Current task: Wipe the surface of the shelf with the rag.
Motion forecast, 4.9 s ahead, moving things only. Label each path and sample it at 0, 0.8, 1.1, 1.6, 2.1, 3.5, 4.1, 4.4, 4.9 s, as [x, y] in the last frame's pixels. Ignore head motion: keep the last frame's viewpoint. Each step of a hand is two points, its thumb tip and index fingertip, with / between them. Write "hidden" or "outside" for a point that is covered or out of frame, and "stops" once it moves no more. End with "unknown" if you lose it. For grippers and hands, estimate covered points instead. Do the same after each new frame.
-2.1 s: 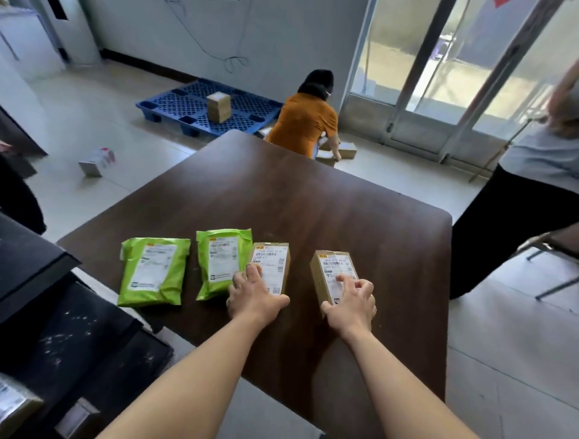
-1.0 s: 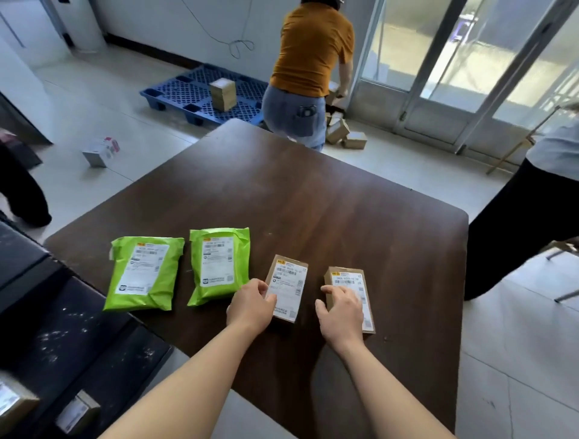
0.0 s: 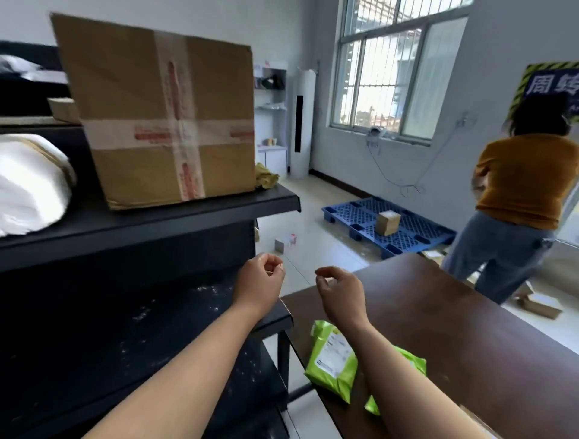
yellow rag: [265, 177] [258, 169] [263, 171] [294, 196] [252, 277] outside outside outside outside
left hand: [280, 262]/[283, 263] [219, 199]/[220, 198] [217, 198]/[218, 198] [246, 214]/[239, 200] [236, 283]/[237, 256] outside outside outside outside
right hand: [320, 277]/[313, 272] [259, 183]/[254, 173] [273, 181]/[269, 185] [312, 207]/[308, 199] [268, 262]/[257, 252] outside outside outside outside

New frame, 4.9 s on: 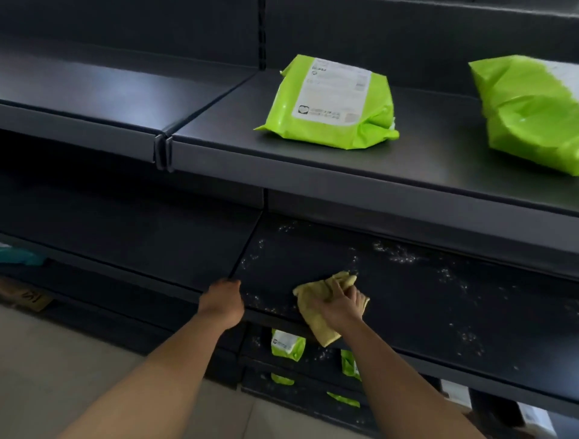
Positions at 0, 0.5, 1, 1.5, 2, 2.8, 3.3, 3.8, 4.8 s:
yellow rag: [326, 303] [290, 277] [247, 292] [281, 294] [256, 256] [303, 231] [275, 221] [337, 243] [289, 282]
left hand: [239, 295]/[238, 275] [210, 294]/[216, 272] [204, 295]/[215, 272] [205, 296]/[215, 273] [211, 284]/[221, 260] [242, 258]/[248, 242] [247, 256]/[251, 242] [245, 267]/[250, 246] [236, 297]/[240, 282]
right hand: [309, 292]/[332, 277] [274, 283]/[288, 263] [249, 304]/[239, 285] [292, 308]/[276, 285] [262, 278]/[244, 258] [292, 247]/[289, 226] [276, 238]/[267, 212] [327, 257]/[336, 234] [271, 294]/[277, 271]

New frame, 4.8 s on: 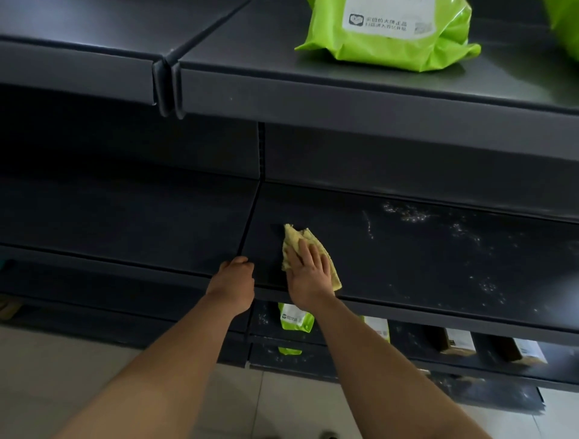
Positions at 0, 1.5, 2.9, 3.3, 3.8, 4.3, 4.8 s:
yellow rag: [306, 253] [375, 221] [451, 251] [413, 267] [428, 278] [334, 269] [445, 280]
left hand: [251, 277]/[252, 260] [352, 252]/[342, 230] [370, 277]/[357, 254] [362, 292]/[348, 266] [316, 293]/[307, 268] [286, 294]/[281, 268] [353, 295]/[348, 270]
right hand: [288, 268]/[291, 244] [366, 239]/[351, 213] [446, 276]/[442, 244] [406, 290]/[401, 260] [408, 288]/[414, 266] [329, 290]/[322, 258] [438, 302]/[431, 271]

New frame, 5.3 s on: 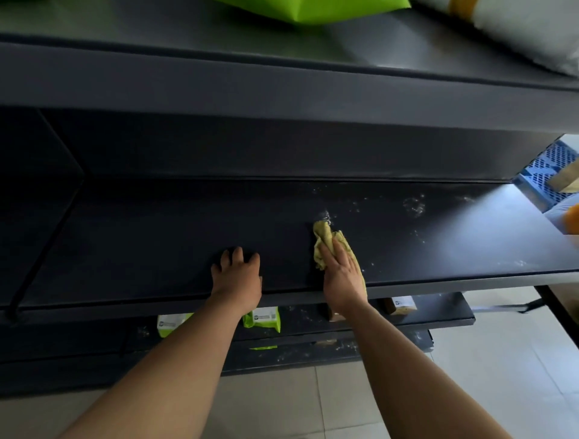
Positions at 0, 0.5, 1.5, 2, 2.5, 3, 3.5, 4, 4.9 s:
yellow rag: [332, 246] [324, 235] [295, 191] [360, 187] [342, 212] [352, 239] [418, 240] [386, 247] [398, 204]
left hand: [259, 273]/[255, 250] [284, 259]/[273, 238] [290, 229]/[280, 207] [295, 229]/[287, 209] [313, 249]/[301, 226] [321, 266]/[309, 242] [319, 276]/[312, 250] [337, 268]/[335, 244] [353, 242]/[346, 227]
right hand: [329, 270]/[323, 240] [320, 259]/[301, 232] [287, 209]/[279, 188] [355, 204]/[353, 179] [335, 229]/[332, 202] [351, 261]/[342, 227] [420, 272]/[407, 237] [385, 268]/[371, 238] [406, 224]/[390, 198]

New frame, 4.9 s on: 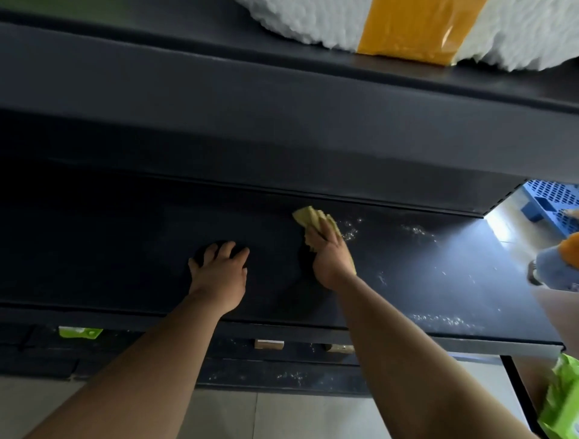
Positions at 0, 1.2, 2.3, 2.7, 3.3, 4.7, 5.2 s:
yellow rag: [317, 226] [336, 202] [338, 257] [375, 260] [413, 297] [444, 255] [394, 236]
left hand: [245, 265]/[246, 245] [265, 249]/[258, 226] [289, 286]/[287, 259] [280, 296]/[276, 275] [289, 317]/[289, 289] [390, 289]/[378, 266] [384, 270]/[373, 244]
right hand: [323, 252]/[308, 218] [333, 219]/[328, 201] [328, 278]/[326, 243] [367, 283]/[364, 250] [401, 317]/[397, 286] [440, 271]/[423, 248] [389, 252]/[374, 230]

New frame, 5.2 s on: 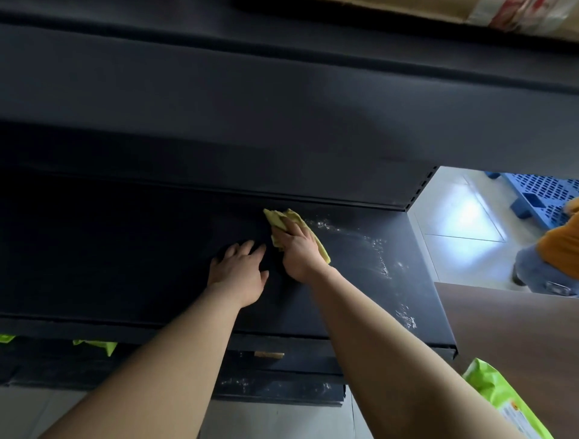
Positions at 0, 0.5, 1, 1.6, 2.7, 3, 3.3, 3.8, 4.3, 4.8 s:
yellow rag: [291, 230] [329, 209] [347, 207] [354, 247] [388, 304] [395, 291] [390, 254] [398, 209] [378, 210] [295, 208]
left hand: [268, 266]/[263, 239] [271, 257]/[267, 234] [296, 259]/[296, 238] [306, 277]/[302, 252] [319, 310]/[319, 283] [345, 300]/[345, 274] [357, 281]/[352, 261] [357, 267]/[350, 251] [331, 261]/[323, 248] [288, 259]/[288, 240]
right hand: [283, 247]/[271, 224] [325, 230]/[319, 202] [339, 226]/[334, 205] [348, 272]/[342, 239] [399, 342]/[374, 305] [422, 326]/[390, 301] [417, 278]/[393, 266] [411, 234]/[400, 218] [387, 232]/[381, 198] [307, 227]/[291, 205]

